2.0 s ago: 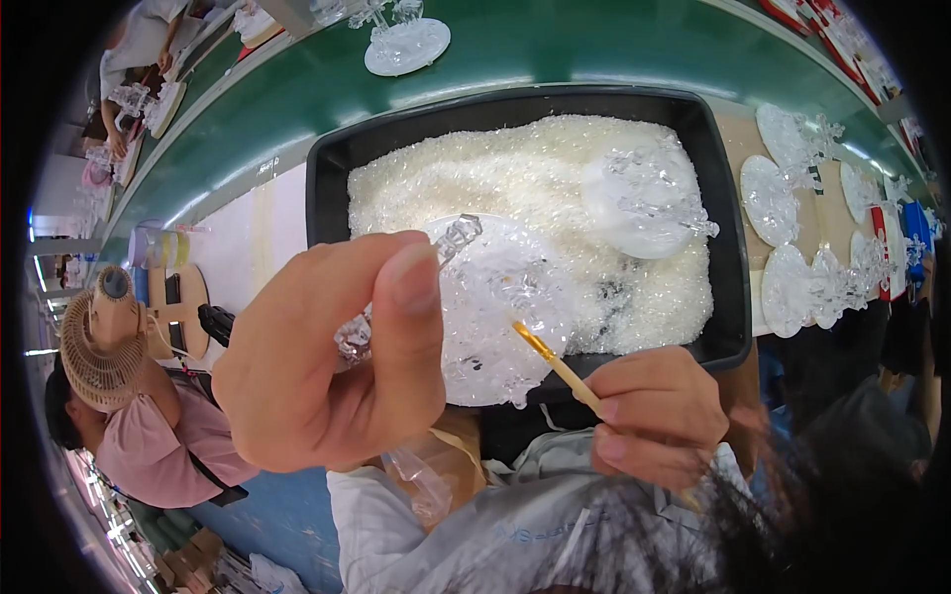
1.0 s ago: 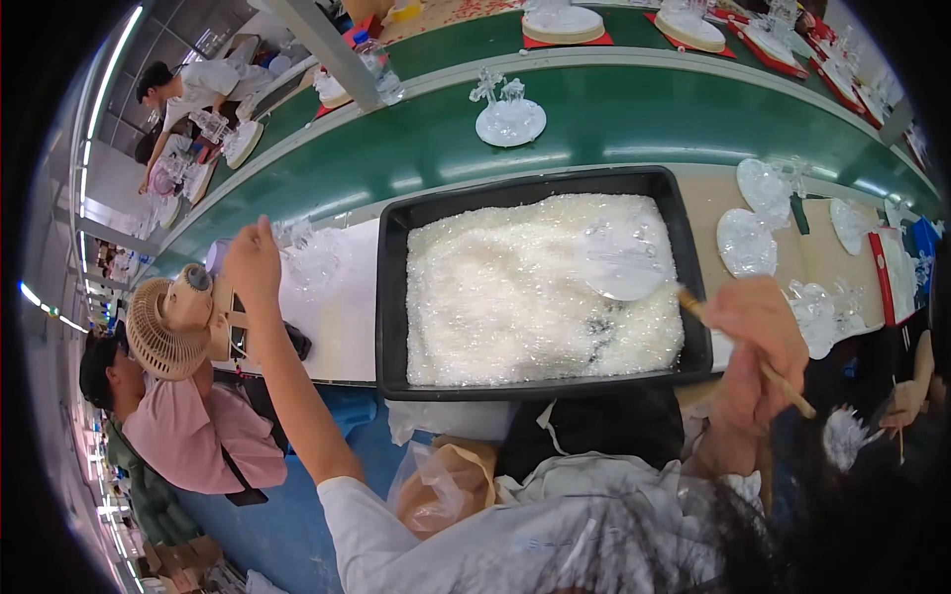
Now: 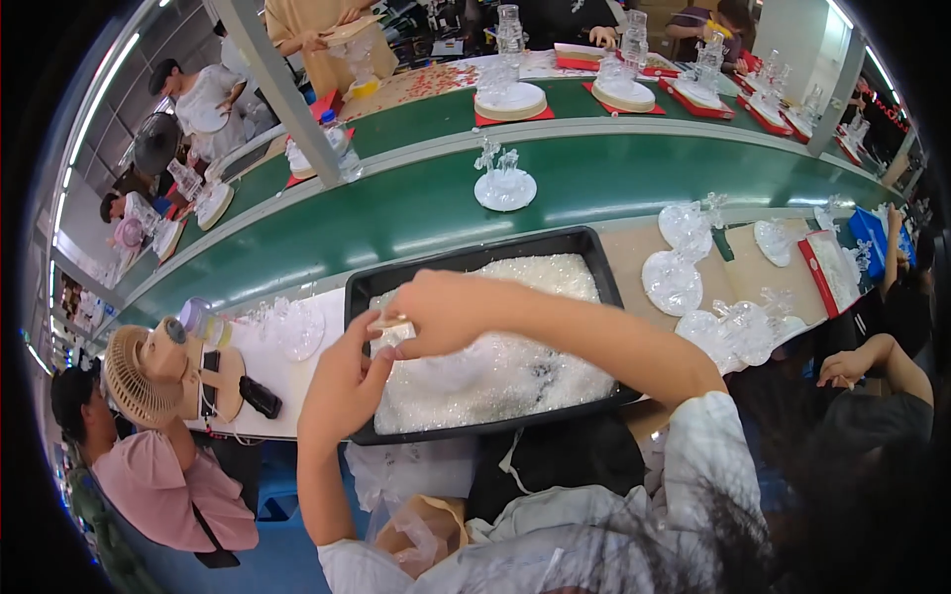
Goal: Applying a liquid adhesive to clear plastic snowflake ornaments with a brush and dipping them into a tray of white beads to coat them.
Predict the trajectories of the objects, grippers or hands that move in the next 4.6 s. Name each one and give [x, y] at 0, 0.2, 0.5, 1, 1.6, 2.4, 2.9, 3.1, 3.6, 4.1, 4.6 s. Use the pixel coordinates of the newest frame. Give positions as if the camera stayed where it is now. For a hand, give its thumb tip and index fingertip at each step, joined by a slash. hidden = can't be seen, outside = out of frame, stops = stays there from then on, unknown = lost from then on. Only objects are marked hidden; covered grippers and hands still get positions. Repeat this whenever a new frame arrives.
small wooden-handled brush: [392, 322] [472, 222] [545, 141] [549, 186] [555, 281] [586, 313] [574, 352] [547, 340] [547, 325] [410, 289] [452, 279]
clear plastic ornament with round base: [443, 361] [443, 344] [407, 351] [396, 357] [396, 357] [396, 357] [396, 357] [396, 357] [396, 357] [396, 357] [449, 346]
clear plastic ornament with round base: [504, 183] [504, 183] [530, 178] [521, 235] [563, 348] [559, 352] [545, 354] [528, 347] [535, 339] [553, 347] [553, 347]
left hand: [388, 357]/[376, 315] [423, 359]/[398, 316] [369, 353]/[379, 319] [491, 377]/[485, 286] [512, 366]/[515, 299] [500, 394]/[494, 339] [497, 400]/[490, 352] [530, 374]/[512, 329] [506, 399]/[495, 356] [449, 371]/[461, 349] [438, 418]/[433, 398]
right hand: [402, 349]/[409, 332] [452, 181]/[436, 159] [522, 145]/[518, 141] [554, 173]/[564, 160] [568, 297]/[578, 285] [607, 348]/[586, 310] [573, 361]/[571, 322] [543, 346]/[538, 309] [544, 327]/[543, 298] [432, 309]/[403, 275] [445, 311]/[452, 295]

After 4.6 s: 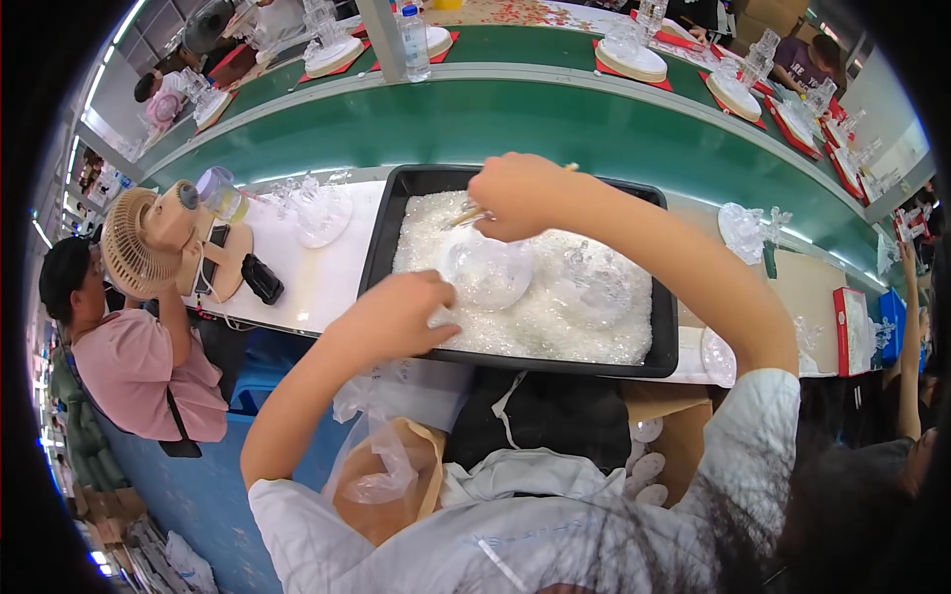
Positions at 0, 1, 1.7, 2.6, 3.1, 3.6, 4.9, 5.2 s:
small wooden-handled brush: [505, 198] [485, 243] [544, 253] [551, 216] [536, 306] [517, 333] [538, 334] [573, 298]
clear plastic ornament with round base: [487, 264] [484, 290] [470, 279] [468, 237] [472, 249] [480, 252] [488, 239] [523, 212]
left hand: [451, 340]/[451, 317] [435, 275]/[459, 228] [447, 295]/[438, 245] [420, 209]/[441, 205] [420, 163]/[464, 165] [393, 141]/[454, 138] [440, 220]/[466, 177] [334, 117]/[353, 111]
right hand: [489, 228]/[500, 214] [505, 242]/[499, 225] [513, 309]/[526, 269] [502, 205]/[510, 222] [519, 257]/[511, 277] [518, 289]/[515, 296] [525, 287]/[498, 281] [549, 247]/[516, 266]

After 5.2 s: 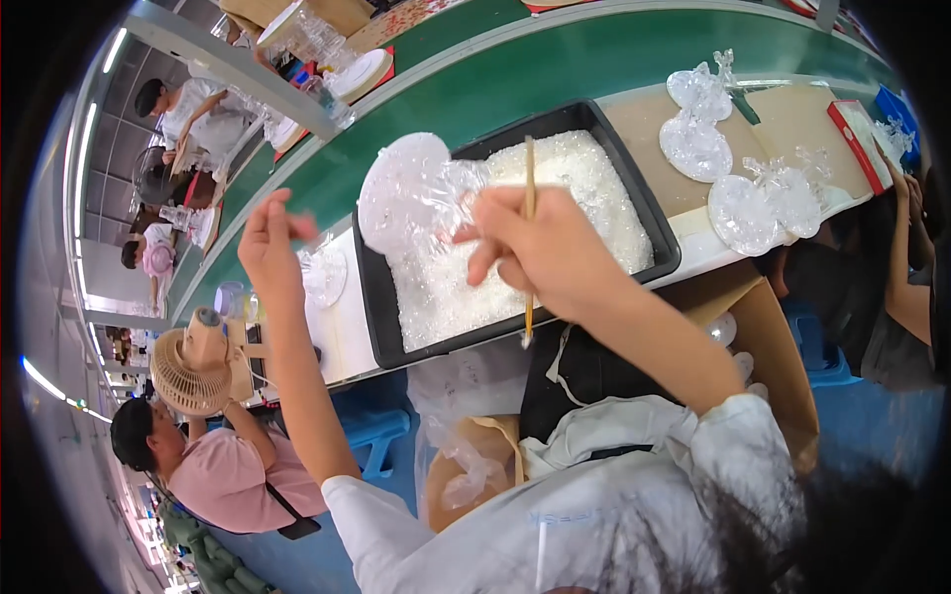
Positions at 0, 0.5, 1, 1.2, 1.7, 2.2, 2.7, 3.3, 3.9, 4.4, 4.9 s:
small wooden-handled brush: [529, 241] [456, 151] [549, 149] [579, 190] [507, 271] [504, 274] [488, 283] [512, 280] [501, 264] [488, 260] [501, 256]
clear plastic ornament with round base: [416, 196] [418, 185] [455, 180] [440, 184] [423, 189] [420, 187] [433, 191] [434, 187] [443, 172] [450, 178] [451, 183]
left hand: [272, 204]/[288, 189] [428, 188]/[403, 113] [408, 144]/[398, 127] [385, 158]/[380, 148] [384, 186]/[376, 158] [380, 192]/[375, 157] [379, 194]/[375, 161] [380, 200]/[373, 170] [384, 199]/[363, 182] [401, 212]/[384, 204] [409, 219]/[396, 196]
right hand: [478, 208]/[465, 239] [397, 150]/[424, 175] [553, 40]/[502, 76] [619, 167]/[585, 171] [497, 292]/[506, 267] [492, 305]/[493, 271] [482, 302]/[473, 272] [501, 307]/[514, 285] [516, 294]/[526, 278] [493, 291]/[497, 270] [501, 286]/[508, 266]

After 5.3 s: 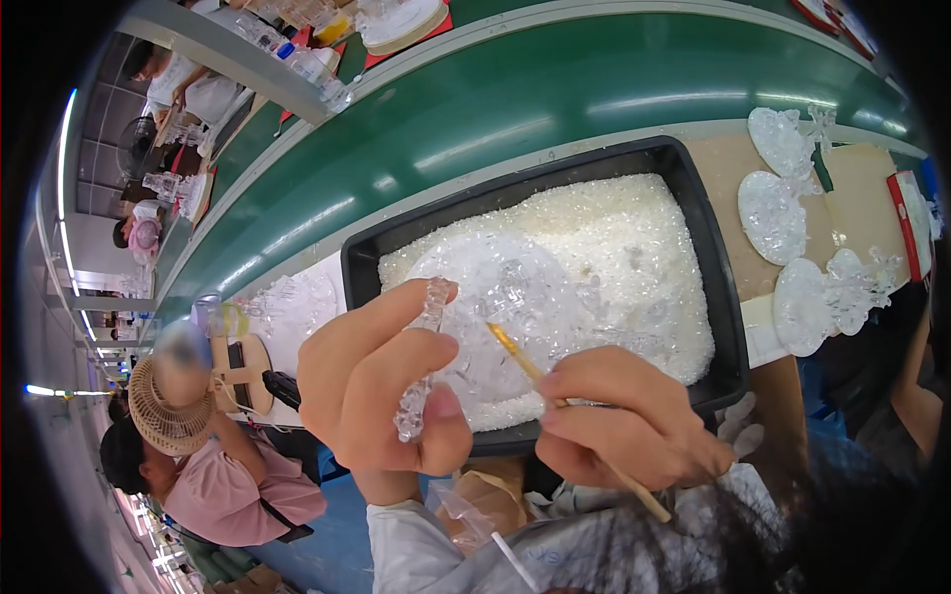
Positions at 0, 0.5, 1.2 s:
small wooden-handled brush: [572, 416] [596, 419] [587, 422]
clear plastic ornament with round base: [487, 315] [489, 326] [495, 337]
left hand: [460, 386]/[412, 342] [448, 385]/[435, 346] [454, 393]/[406, 347]
right hand: [541, 423]/[543, 418] [560, 410]/[576, 401] [555, 407]/[560, 402]

